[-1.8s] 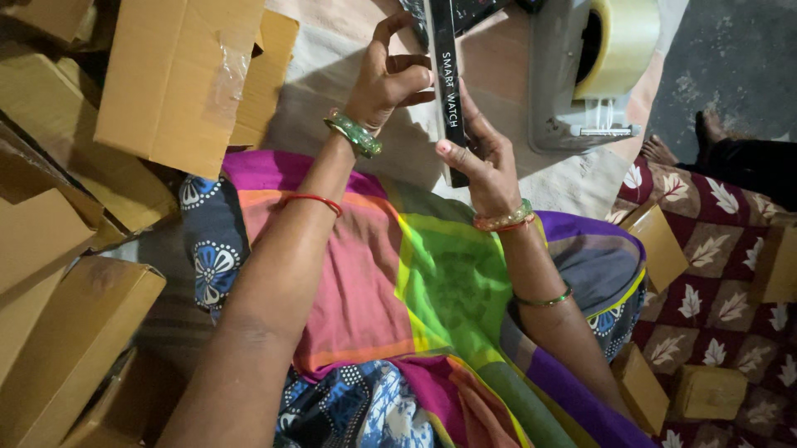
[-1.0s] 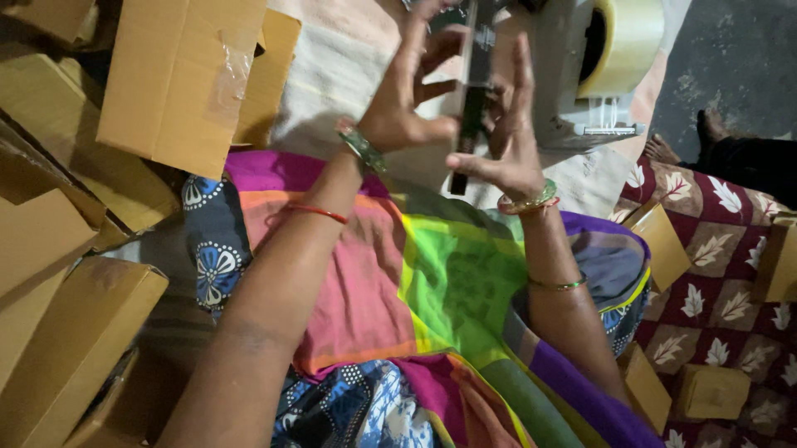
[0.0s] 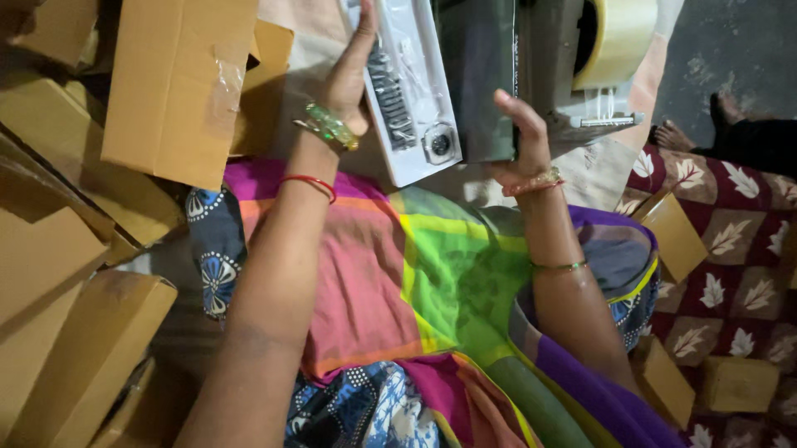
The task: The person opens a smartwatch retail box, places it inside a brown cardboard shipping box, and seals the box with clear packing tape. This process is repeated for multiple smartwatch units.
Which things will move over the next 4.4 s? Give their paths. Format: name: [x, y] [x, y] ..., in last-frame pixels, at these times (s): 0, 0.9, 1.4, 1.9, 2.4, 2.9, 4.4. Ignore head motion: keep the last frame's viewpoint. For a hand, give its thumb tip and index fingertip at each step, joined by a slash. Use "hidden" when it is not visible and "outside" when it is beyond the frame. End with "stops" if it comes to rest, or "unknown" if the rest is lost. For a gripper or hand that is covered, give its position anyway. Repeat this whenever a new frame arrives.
black smartwatch retail box: [442, 81] [427, 73] [428, 75] [437, 78] [427, 78] [417, 88] [408, 63]
left hand: [367, 12]/[412, 17] outside [341, 0]/outside [360, 1]/[407, 5] [374, 12]/[428, 28] [356, 10]/outside [399, 40]/[408, 37]
right hand: [498, 95]/[478, 92] [521, 77]/[472, 81] [522, 78]/[473, 82] [502, 102]/[473, 72] [430, 147]/[453, 74] [413, 160]/[431, 87] [435, 153]/[482, 79]

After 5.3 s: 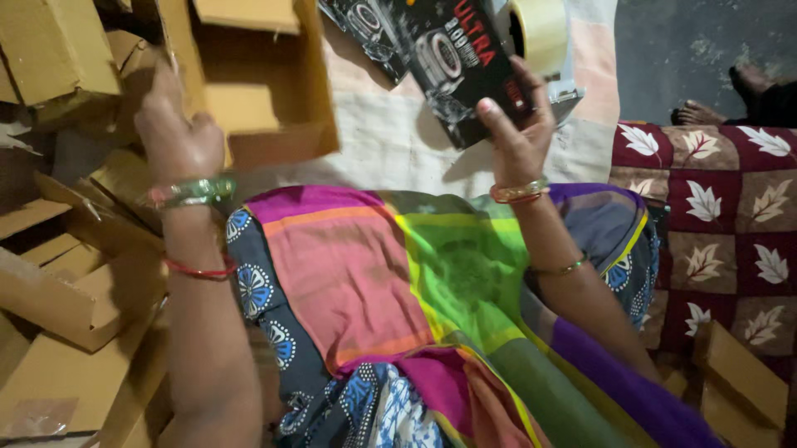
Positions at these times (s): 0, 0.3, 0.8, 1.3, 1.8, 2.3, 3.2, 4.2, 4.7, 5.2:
black smartwatch retail box: [458, 60] [529, 47] [368, 67] [341, 102] [360, 105] [374, 120] [368, 118] [368, 118] [368, 118] hidden
brown cardboard shipping box: [249, 75] [357, 84] [375, 133] [400, 123] [395, 116] [399, 119] [396, 117] [393, 115] stops
left hand: [201, 121]/[172, 62] [340, 132]/[280, 78] [349, 118]/[345, 115] [337, 118]/[348, 81] [355, 104]/[345, 75] [355, 106]/[348, 78] [369, 100]/[360, 84] [361, 149]/[361, 87] [369, 147]/[338, 55] [376, 132]/[347, 57]
right hand: [484, 104]/[516, 62] [558, 79]/[607, 47] [446, 100]/[479, 63] [421, 95]/[434, 67] [411, 126]/[479, 55] [450, 152]/[479, 72] [479, 116]/[488, 77] [447, 136]/[478, 75] [442, 125]/[465, 93] [416, 183]/[428, 121]

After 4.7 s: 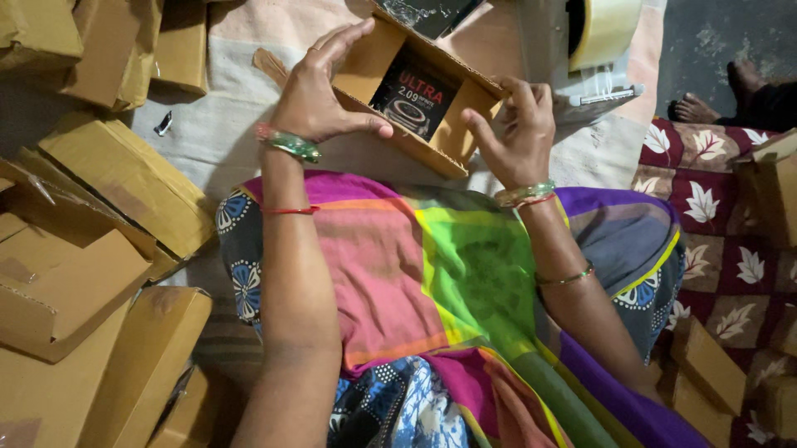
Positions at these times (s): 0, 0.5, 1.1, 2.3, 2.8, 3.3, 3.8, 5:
brown cardboard shipping box: [417, 95] [411, 97] [402, 83] [403, 76] [399, 79] [395, 76] [395, 77] [420, 72]
strip of clear tape: hidden hidden hidden hidden hidden [624, 107] [604, 128] [410, 69]
left hand: [389, 130]/[364, 18] [390, 111]/[366, 20] [378, 87]/[358, 31] [455, 154]/[410, 46] [418, 147]/[412, 46] [415, 143]/[408, 44] [417, 146]/[409, 43] [398, 84]/[375, 20]
right hand: [471, 112]/[501, 79] [435, 174]/[456, 106] [449, 153]/[469, 71] [571, 94]/[598, 70] [589, 67]/[610, 71] [642, 94]/[640, 102] [599, 122]/[607, 127] [415, 81]/[448, 74]

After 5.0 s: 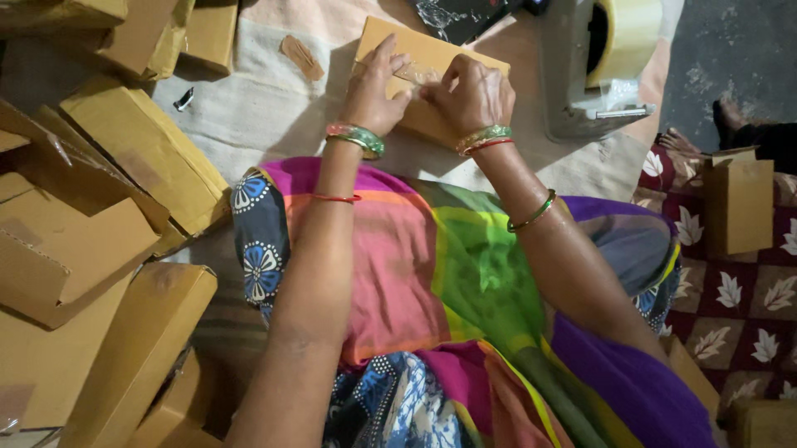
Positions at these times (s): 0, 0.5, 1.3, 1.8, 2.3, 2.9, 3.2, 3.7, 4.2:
brown cardboard shipping box: [426, 81] [420, 90] [423, 87] [421, 93] [440, 83] [440, 91] [445, 89] [443, 101] [447, 93]
strip of clear tape: [417, 77] [424, 93] [424, 94] [425, 95] hidden hidden hidden hidden hidden
left hand: [404, 91]/[388, 29] [408, 84]/[362, 26] [390, 71]/[366, 50] [376, 65]/[367, 57] [343, 53]/[344, 43] [394, 95]/[376, 77] [403, 100]/[389, 100] [399, 101]/[385, 99] [370, 105]/[373, 57]
right hand: [421, 89]/[452, 85] [441, 106]/[519, 46] [401, 94]/[437, 45] [461, 117]/[483, 102] [458, 156]/[478, 107] [406, 131]/[442, 65] [464, 102]/[523, 59] [491, 111]/[519, 96] [509, 115]/[531, 73]

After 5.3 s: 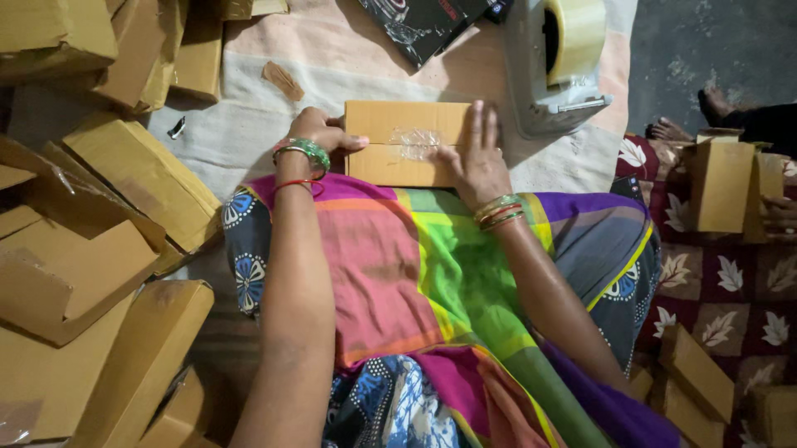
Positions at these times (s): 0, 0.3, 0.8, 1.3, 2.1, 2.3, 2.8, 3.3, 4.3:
brown cardboard shipping box: [411, 143] [418, 134] [732, 118] [673, 277] stops
black smartwatch retail box: [423, 26] [423, 26] [423, 26] [423, 26] [390, 12] [396, 14] [396, 77] [410, 77] [408, 86]
left hand: [366, 143]/[353, 135] [360, 131]/[352, 129] [324, 69]/[322, 69] outside [333, 129]/[298, 125] [318, 88]/[280, 78] [404, 72]/[392, 58] [425, 92]/[415, 72] [406, 94]/[399, 66]
right hand: [442, 150]/[480, 107] [467, 134]/[485, 99] [664, 155]/[700, 124] [697, 207]/[718, 194] [413, 73]/outside [413, 74]/outside [456, 129]/[439, 121] [460, 136]/[443, 126] [444, 149]/[439, 115]

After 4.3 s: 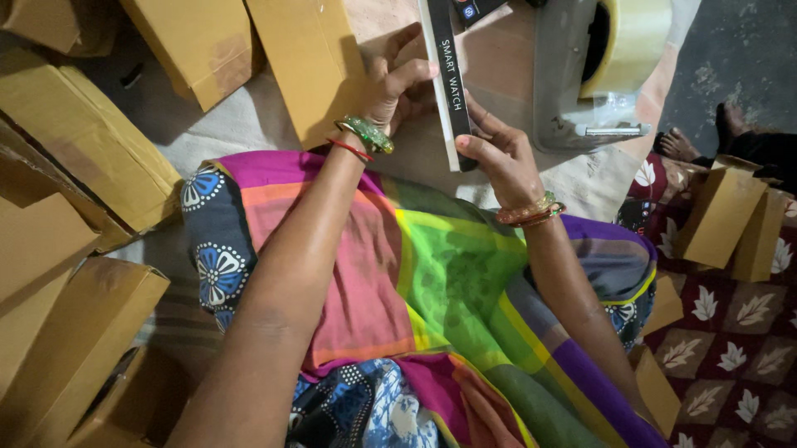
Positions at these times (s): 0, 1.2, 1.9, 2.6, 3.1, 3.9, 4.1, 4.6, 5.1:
black smartwatch retail box: [446, 77] [491, 73] [491, 74] [469, 70] [449, 87] [426, 79] [427, 79] [425, 63] [562, 63]
left hand: [428, 69]/[422, 28] [380, 29]/[399, 27] [380, 35]/[400, 32] [376, 40]/[413, 36] [340, 14]/outside [323, 8]/outside [326, 7]/[362, 0] [386, 28]/[392, 23] [351, 13]/outside
right hand: [461, 143]/[461, 99] [527, 107]/[470, 102] [524, 108]/[467, 105] [428, 159]/[456, 94] [421, 179]/[437, 106] [406, 179]/[432, 104] [411, 176]/[435, 103] [418, 166]/[482, 85] [511, 116]/[535, 93]

